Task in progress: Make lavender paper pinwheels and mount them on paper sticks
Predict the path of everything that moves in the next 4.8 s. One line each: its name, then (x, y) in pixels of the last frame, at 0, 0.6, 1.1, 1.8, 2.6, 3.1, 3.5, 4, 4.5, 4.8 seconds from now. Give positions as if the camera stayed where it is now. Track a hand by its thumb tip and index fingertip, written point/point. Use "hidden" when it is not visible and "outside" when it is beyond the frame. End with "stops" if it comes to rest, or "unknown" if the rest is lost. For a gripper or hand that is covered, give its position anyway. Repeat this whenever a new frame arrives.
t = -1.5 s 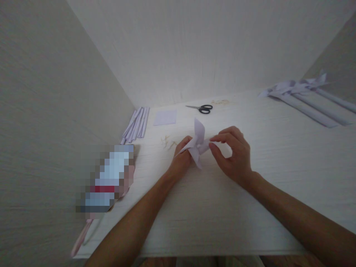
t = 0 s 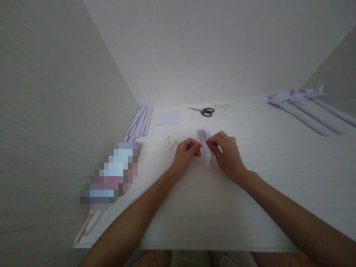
lavender paper pinwheel head: (205, 144) (200, 139) (202, 142) (206, 146) (218, 135) (219, 134) (221, 133) (220, 133) (224, 129) (238, 124)
left hand: (202, 143)/(199, 148) (198, 141)/(196, 142) (199, 145)/(198, 144) (204, 148)/(204, 144) (205, 147)/(201, 145) (209, 151)/(207, 151) (160, 113)/(161, 113) (145, 114)/(142, 112) unknown
right hand: (209, 144)/(205, 146) (210, 138)/(211, 140) (211, 139)/(208, 140) (209, 148)/(206, 144) (217, 138)/(219, 133) (218, 137)/(221, 130) (220, 135)/(224, 130) (219, 134)/(221, 130) (225, 130)/(227, 126) (236, 127)/(241, 123)

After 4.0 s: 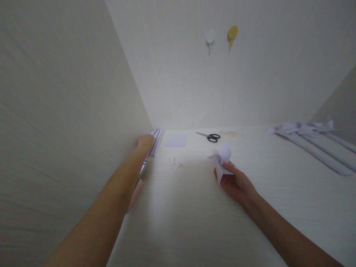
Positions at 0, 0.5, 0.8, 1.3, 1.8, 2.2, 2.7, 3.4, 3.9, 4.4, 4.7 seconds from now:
lavender paper pinwheel head: (222, 162) (226, 158) (240, 154) (234, 156) (230, 161) (230, 162) (227, 164) (224, 165) stops
rolled lavender paper stick: hidden hidden (204, 164) (202, 179) (208, 185) (209, 201) (214, 213) stops
right hand: (221, 162)/(223, 159) (226, 159)/(229, 155) (238, 157)/(242, 153) (233, 159)/(236, 155) (230, 164)/(231, 160) (230, 164)/(231, 159) (226, 165)/(225, 161) (223, 166)/(223, 162) stops

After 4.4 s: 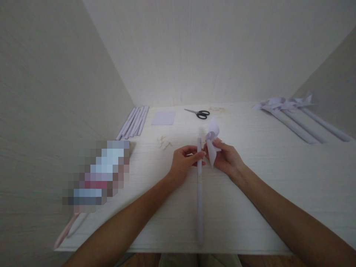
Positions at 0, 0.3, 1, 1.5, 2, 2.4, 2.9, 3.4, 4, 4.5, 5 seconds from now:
lavender paper pinwheel head: (212, 139) (211, 139) (211, 141) (211, 140) (223, 137) (215, 139) (223, 136) (215, 139) (212, 140) (212, 140) (208, 142)
right hand: (213, 141)/(212, 138) (212, 142)/(211, 138) (210, 143)/(210, 137) (211, 144)/(211, 138) (221, 138)/(220, 134) (214, 140)/(214, 136) (221, 137)/(221, 134) (214, 140)/(214, 136) (213, 142)/(213, 138) (211, 143)/(210, 137) (209, 144)/(209, 138)

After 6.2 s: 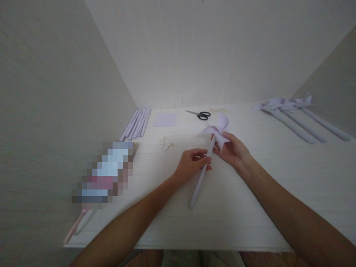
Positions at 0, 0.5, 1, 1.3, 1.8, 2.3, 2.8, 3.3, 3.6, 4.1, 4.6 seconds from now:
lavender paper pinwheel head: (218, 131) (223, 129) (214, 119) (233, 117) (228, 117) (201, 123) (210, 126) (212, 127) (204, 124) (203, 123) (214, 126)
rolled lavender paper stick: (203, 170) (209, 165) (205, 157) (216, 145) (215, 145) (205, 162) (203, 165) (203, 166) (202, 162) (203, 162) (205, 166)
left hand: (212, 158)/(211, 153) (214, 164)/(213, 159) (209, 154)/(210, 154) (211, 161)/(215, 161) (216, 167)/(216, 157) (210, 154)/(209, 159) (208, 158)/(209, 161) (208, 159)/(209, 161) (207, 155)/(207, 157) (208, 155)/(206, 156) (209, 158)/(209, 160)
right hand: (218, 134)/(218, 131) (225, 129)/(225, 128) (205, 141)/(204, 138) (218, 132)/(220, 132) (215, 133)/(215, 131) (199, 147)/(200, 138) (215, 134)/(226, 124) (236, 129)/(233, 123) (230, 130)/(223, 130) (210, 141)/(205, 145) (205, 145)/(198, 139)

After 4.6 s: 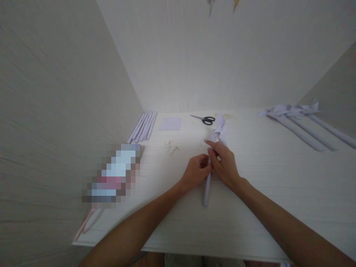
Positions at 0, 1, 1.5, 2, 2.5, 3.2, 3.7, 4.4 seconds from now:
lavender paper pinwheel head: (219, 131) (204, 126) (206, 125) (213, 125) (201, 127) (204, 127) (207, 127) (214, 127)
left hand: (214, 163)/(214, 165) (210, 155)/(211, 157) (211, 156)/(211, 161) (214, 158)/(212, 163) (207, 154)/(210, 157) (209, 156)/(211, 158) (210, 157)/(211, 159) (212, 159)/(211, 164)
right hand: (210, 150)/(203, 143) (222, 145)/(220, 136) (218, 150)/(214, 143) (213, 153)/(205, 141) (223, 146)/(227, 135) (221, 147)/(218, 139) (223, 147)/(226, 139) (216, 154)/(207, 146)

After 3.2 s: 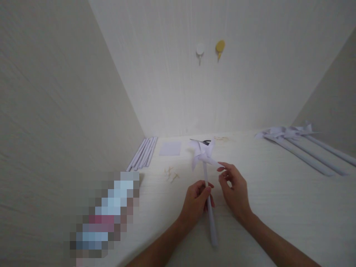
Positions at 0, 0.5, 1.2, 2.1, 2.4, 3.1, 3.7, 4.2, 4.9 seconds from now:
lavender paper pinwheel head: (203, 154) (206, 154) (213, 154) (211, 156) (211, 156) (203, 154) (210, 155) (212, 155) (203, 154)
left hand: (211, 186)/(214, 188) (213, 187)/(214, 189) (215, 190)/(214, 195) (212, 190)/(216, 191) (213, 189)/(217, 191) (211, 186)/(213, 187) (214, 189)/(214, 194) (214, 190)/(214, 196) (211, 185)/(214, 187)
right hand: (222, 175)/(218, 166) (225, 174)/(227, 166) (219, 183)/(208, 174) (227, 172)/(236, 155) (226, 174)/(225, 159) (223, 175)/(217, 163) (216, 182)/(202, 170) (216, 182)/(202, 168) (222, 177)/(224, 155)

